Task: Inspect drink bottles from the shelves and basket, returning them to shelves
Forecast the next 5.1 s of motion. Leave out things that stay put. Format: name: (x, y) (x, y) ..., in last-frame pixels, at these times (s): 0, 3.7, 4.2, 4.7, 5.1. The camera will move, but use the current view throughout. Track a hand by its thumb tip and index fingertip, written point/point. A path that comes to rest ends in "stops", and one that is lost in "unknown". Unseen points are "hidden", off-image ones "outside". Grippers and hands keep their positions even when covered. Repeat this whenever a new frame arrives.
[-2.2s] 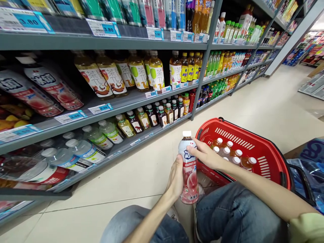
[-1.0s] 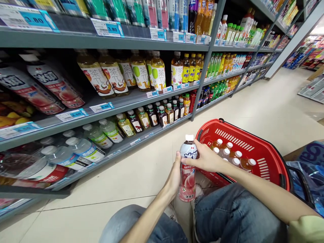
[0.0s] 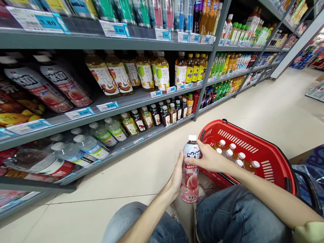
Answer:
left hand: (182, 150)/(192, 151) (181, 154)/(195, 162) (180, 154)/(195, 162) (180, 153)/(195, 160) (179, 152)/(191, 153)

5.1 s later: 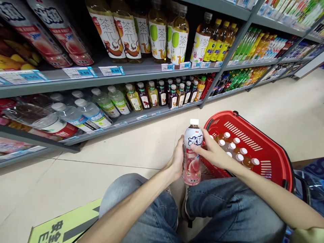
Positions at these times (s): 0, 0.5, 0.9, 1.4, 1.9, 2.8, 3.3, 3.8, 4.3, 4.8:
pink peach tea bottle with white cap: (192, 154) (201, 147) (208, 149) (196, 164) (193, 157) outside outside (14, 36) stops
left hand: (185, 136)/(197, 139) (199, 147)/(197, 142) (206, 147)/(200, 143) (201, 150)/(197, 139) (195, 142)/(195, 138) outside outside (38, 25)/outside (109, 74)/(109, 65) (191, 156)/(193, 155)
right hand: (192, 146)/(193, 128) (201, 129)/(199, 129) (210, 122)/(199, 132) (189, 156)/(185, 138) (188, 152)/(187, 131) unknown

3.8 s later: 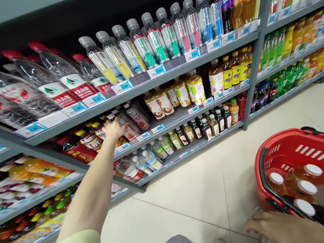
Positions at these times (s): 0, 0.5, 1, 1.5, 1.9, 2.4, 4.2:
pink peach tea bottle with white cap: hidden hidden hidden hidden outside outside (278, 212)
left hand: (130, 121)/(120, 123) (157, 136)/(156, 129) (251, 212)/(255, 210) (267, 241)/(269, 224) (253, 230)/(256, 218) (256, 238)/(257, 226) unknown

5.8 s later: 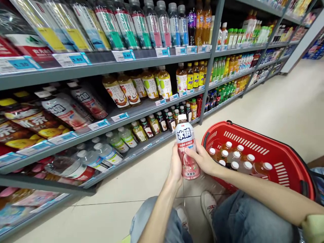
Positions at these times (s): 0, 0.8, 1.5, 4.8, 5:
pink peach tea bottle with white cap: (187, 148) (184, 152) (185, 151) (178, 155) (175, 154)
left hand: (179, 141)/(187, 142) (177, 143)/(187, 144) (183, 151)/(187, 151) (169, 147)/(183, 150) unknown
right hand: (184, 149)/(184, 145) (185, 145)/(180, 149) (186, 149)/(182, 150) (193, 145)/(191, 141) (187, 144)/(184, 142)

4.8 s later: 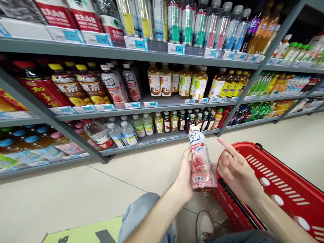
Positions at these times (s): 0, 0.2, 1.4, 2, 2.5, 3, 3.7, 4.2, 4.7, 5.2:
pink peach tea bottle with white cap: (200, 161) (199, 158) (211, 163) (206, 169) (206, 170) (206, 169) (207, 168) (203, 169) (205, 171) (206, 174)
right hand: (228, 157)/(225, 152) (216, 153)/(210, 149) (207, 168)/(209, 157) (215, 163)/(219, 156) (216, 164)/(221, 157) (216, 165)/(221, 157) (215, 160)/(217, 154) (212, 165)/(217, 153) (213, 164)/(216, 153) (214, 164)/(217, 153)

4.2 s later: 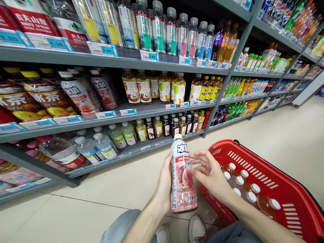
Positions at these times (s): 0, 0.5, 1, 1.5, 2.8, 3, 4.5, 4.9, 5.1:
pink peach tea bottle with white cap: (182, 175) (184, 177) (186, 180) (185, 183) (185, 186) (182, 186) (178, 179) (177, 176) (179, 172)
right hand: (190, 169)/(195, 157) (191, 168)/(194, 156) (192, 168)/(195, 156) (189, 165)/(186, 157) (192, 160)/(187, 158) (191, 161)/(191, 163) (181, 192)/(178, 168) (177, 197)/(182, 165) (179, 210)/(178, 164)

